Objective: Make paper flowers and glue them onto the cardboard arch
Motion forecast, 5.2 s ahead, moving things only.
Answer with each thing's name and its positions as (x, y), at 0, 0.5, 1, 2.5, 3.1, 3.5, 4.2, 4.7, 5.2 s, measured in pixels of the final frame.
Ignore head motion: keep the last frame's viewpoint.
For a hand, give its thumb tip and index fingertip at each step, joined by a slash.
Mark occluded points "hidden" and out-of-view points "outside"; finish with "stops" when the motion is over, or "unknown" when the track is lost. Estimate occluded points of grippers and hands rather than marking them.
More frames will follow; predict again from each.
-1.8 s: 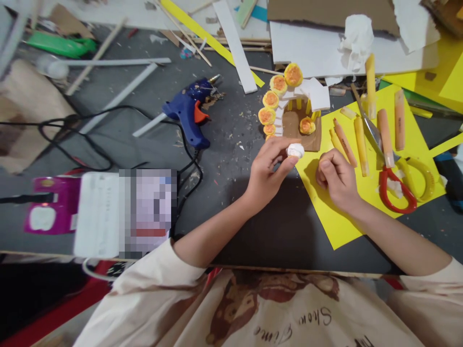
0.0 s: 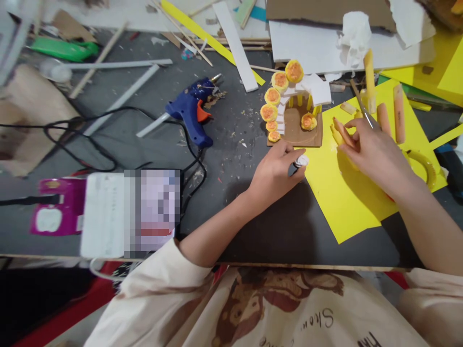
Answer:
orange marker: (346, 136) (335, 140) (338, 156) (338, 166) (338, 167) (339, 167) (340, 169) (340, 172) (338, 168)
left hand: (299, 163)/(305, 154) (300, 163)/(306, 151) (301, 165)/(302, 159) (299, 165)/(298, 163) stops
right hand: (334, 142)/(342, 133) (334, 149)/(341, 138) (327, 153)/(315, 144) (307, 164)/(315, 165) (306, 165)/(315, 167) (307, 163)/(317, 167) (307, 164)/(317, 167) (306, 169)/(317, 172) (307, 163)/(316, 165)

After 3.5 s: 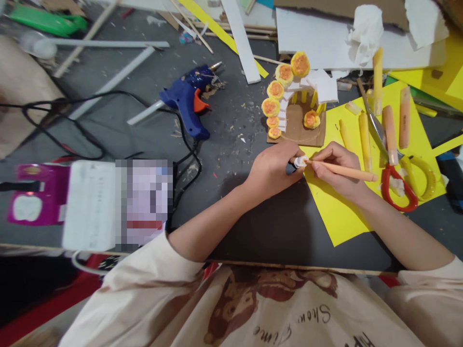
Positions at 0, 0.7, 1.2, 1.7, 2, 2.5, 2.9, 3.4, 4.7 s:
right hand: (309, 164)/(318, 168) (309, 165)/(318, 168) (307, 170)/(318, 173) (308, 163)/(317, 166) (309, 166)/(322, 170) (310, 162)/(320, 165) (310, 161)/(321, 166) (305, 170)/(308, 168) (306, 167)/(312, 168)

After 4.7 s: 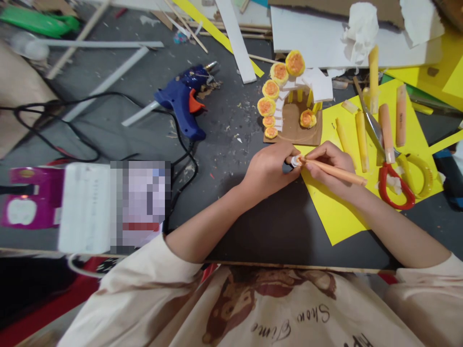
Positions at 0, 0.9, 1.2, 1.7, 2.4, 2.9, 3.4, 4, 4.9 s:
right hand: (303, 166)/(309, 167) (306, 162)/(316, 165) (306, 161)/(317, 165) (306, 162)/(315, 165) (301, 170)/(309, 169) (302, 171)/(314, 171) (302, 168)/(316, 169) (305, 163)/(317, 166) (304, 167)/(317, 171)

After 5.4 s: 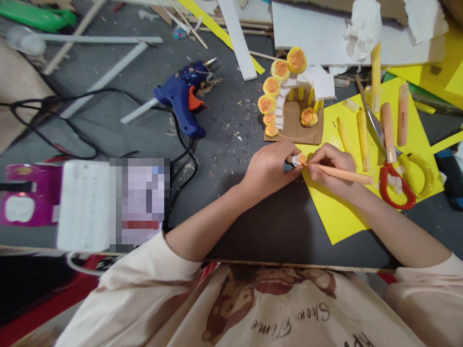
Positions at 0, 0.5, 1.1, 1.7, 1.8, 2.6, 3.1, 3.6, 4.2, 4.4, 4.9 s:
right hand: (302, 169)/(314, 170) (304, 167)/(311, 169) (307, 158)/(318, 162) (308, 160)/(320, 164) (307, 162)/(319, 165) (305, 164)/(320, 167) (305, 166)/(317, 169) (310, 159)/(321, 165) (304, 169)/(314, 171) stops

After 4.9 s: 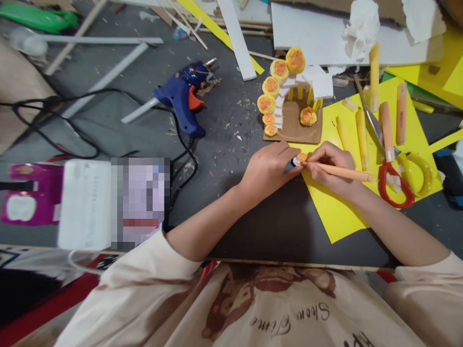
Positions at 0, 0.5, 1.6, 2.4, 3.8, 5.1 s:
orange marker: (339, 171) (339, 170) (343, 167) (341, 168) (358, 167) hidden
yellow marker: (362, 138) (362, 138) (362, 138) (362, 138) (362, 138) (362, 160)
left hand: (304, 163)/(295, 161) (305, 163)/(295, 161) (304, 164)/(295, 162) (303, 163)/(297, 156) (300, 162)/(298, 156) (295, 159)/(300, 153)
right hand: (304, 169)/(314, 169) (304, 166)/(314, 166) (305, 162)/(319, 166) (306, 163)/(317, 167) (324, 148)/(325, 156) (352, 142)/(342, 143)

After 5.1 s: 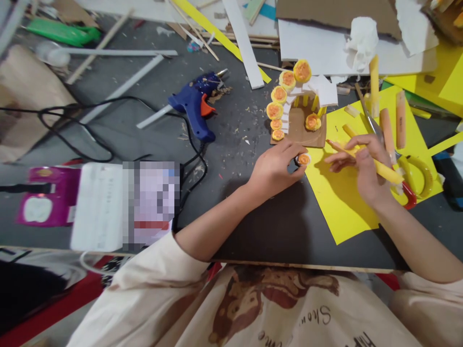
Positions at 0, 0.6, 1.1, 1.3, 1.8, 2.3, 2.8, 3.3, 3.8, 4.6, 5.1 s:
yellow marker: (365, 162) (344, 162) (342, 163) (347, 162) (344, 161) (342, 163) (345, 163) (344, 164) (347, 163) (344, 166) (344, 166)
left hand: (299, 162)/(305, 156) (298, 163)/(297, 163) (297, 164)/(298, 162) (297, 164)/(298, 162) (298, 164)/(298, 163) (298, 164)/(297, 163) (298, 163)/(296, 163) (300, 162)/(296, 163) (301, 164)/(303, 155) stops
right hand: (356, 145)/(346, 147) (311, 158)/(319, 159) (311, 159)/(319, 161) (312, 157)/(320, 162) (312, 157)/(319, 160) (311, 159)/(318, 163) stops

